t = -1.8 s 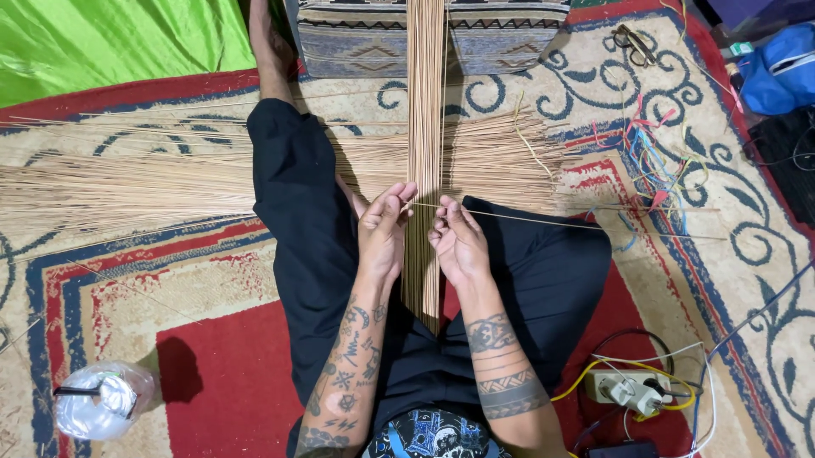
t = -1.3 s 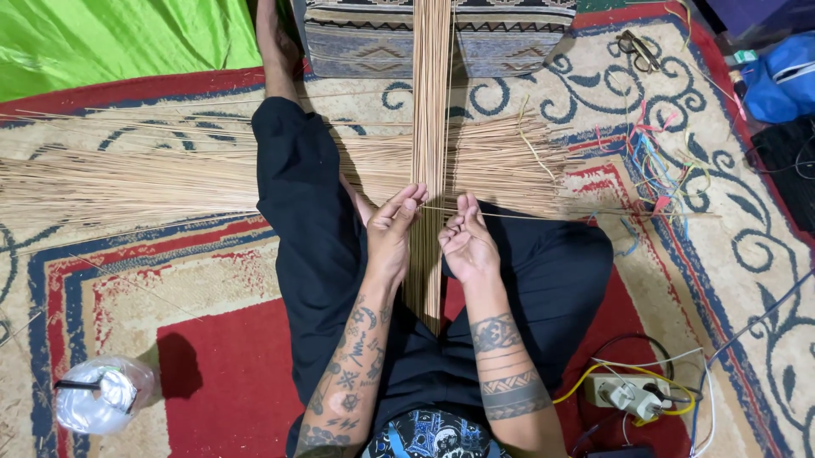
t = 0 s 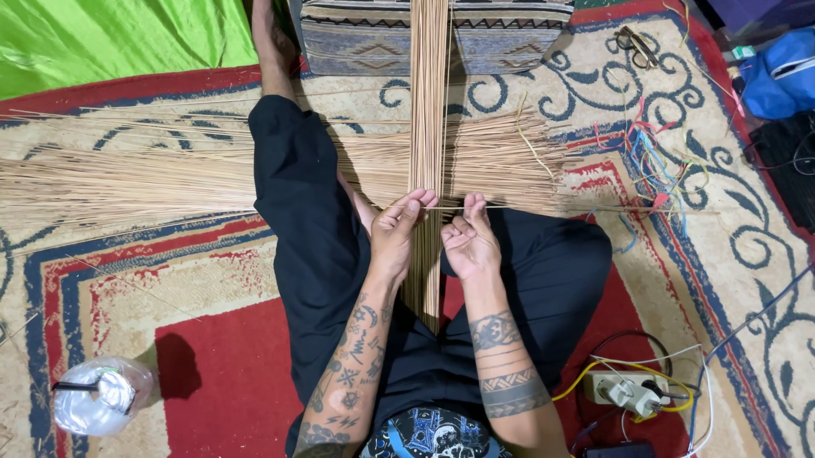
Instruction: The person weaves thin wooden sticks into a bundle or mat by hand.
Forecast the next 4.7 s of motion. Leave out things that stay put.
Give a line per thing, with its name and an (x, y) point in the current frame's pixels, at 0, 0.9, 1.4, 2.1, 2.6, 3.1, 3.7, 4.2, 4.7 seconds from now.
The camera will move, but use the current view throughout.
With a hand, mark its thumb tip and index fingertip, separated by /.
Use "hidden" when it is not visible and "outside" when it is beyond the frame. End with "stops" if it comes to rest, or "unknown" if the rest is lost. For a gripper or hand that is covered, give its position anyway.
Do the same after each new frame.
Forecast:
thin wooden stick: (560, 210) (530, 215) (508, 212) (461, 210) (452, 209) (433, 205) (420, 206) (403, 210) (380, 212)
left hand: (417, 201)/(421, 187) (399, 200)/(406, 190) (369, 195)/(372, 200) (391, 198)/(395, 184) (413, 203)/(416, 189) (392, 199)/(393, 189) (376, 197)/(380, 193) (385, 201)/(387, 195) (391, 203)/(393, 202)
right hand: (484, 202)/(479, 195) (457, 204)/(444, 197) (472, 202)/(466, 195) (451, 204)/(446, 193) (484, 206)/(480, 196) (484, 205)/(479, 195) (489, 200)/(487, 192) (483, 201)/(479, 196) (466, 201)/(460, 191)

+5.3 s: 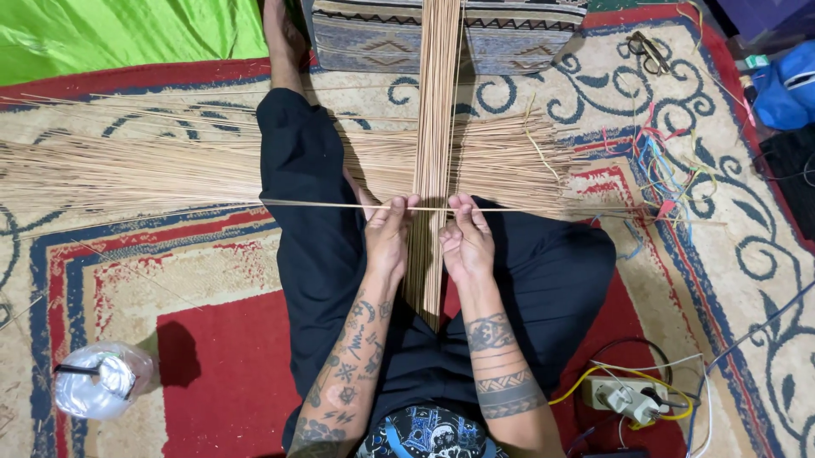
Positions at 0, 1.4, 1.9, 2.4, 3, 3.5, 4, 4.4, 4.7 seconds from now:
thin wooden stick: (369, 206) (346, 212) (315, 207) (267, 200) (227, 127) (419, 106) (448, 124) (443, 148) (443, 152)
left hand: (401, 197)/(406, 194) (405, 201)/(407, 190) (372, 200)/(377, 197) (419, 211)/(421, 194) (387, 199)/(383, 192) (437, 208)/(435, 187) (442, 205)/(444, 191) (437, 178)/(435, 168) (438, 204)/(436, 197)
right hand: (467, 204)/(463, 194) (481, 203)/(476, 203) (473, 208)/(468, 205) (473, 207)/(464, 209) (439, 231)/(431, 222) (432, 237)/(429, 230) (432, 240)/(432, 232) (428, 282)/(425, 277) (432, 295)/(431, 287)

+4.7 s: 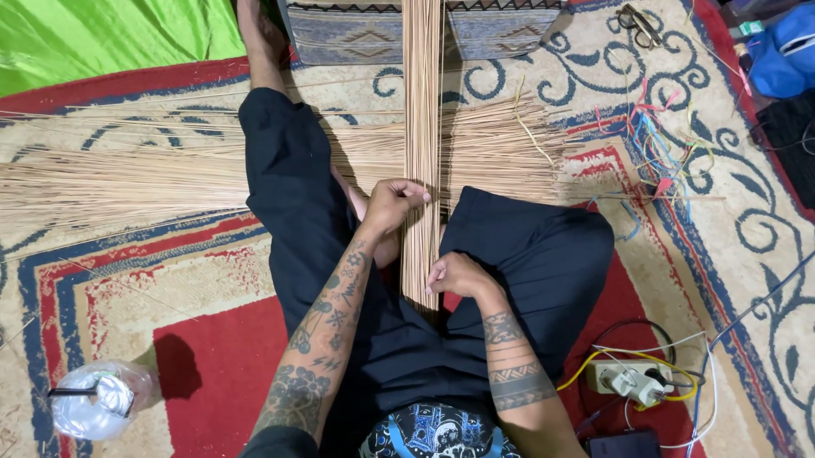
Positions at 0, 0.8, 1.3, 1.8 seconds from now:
left hand: (430, 200)/(427, 193) (426, 216)/(428, 213) (432, 215)/(409, 185) (434, 221)/(406, 175)
right hand: (429, 292)/(428, 284) (431, 174)/(432, 166) (427, 184)/(436, 179) (432, 206)/(434, 207)

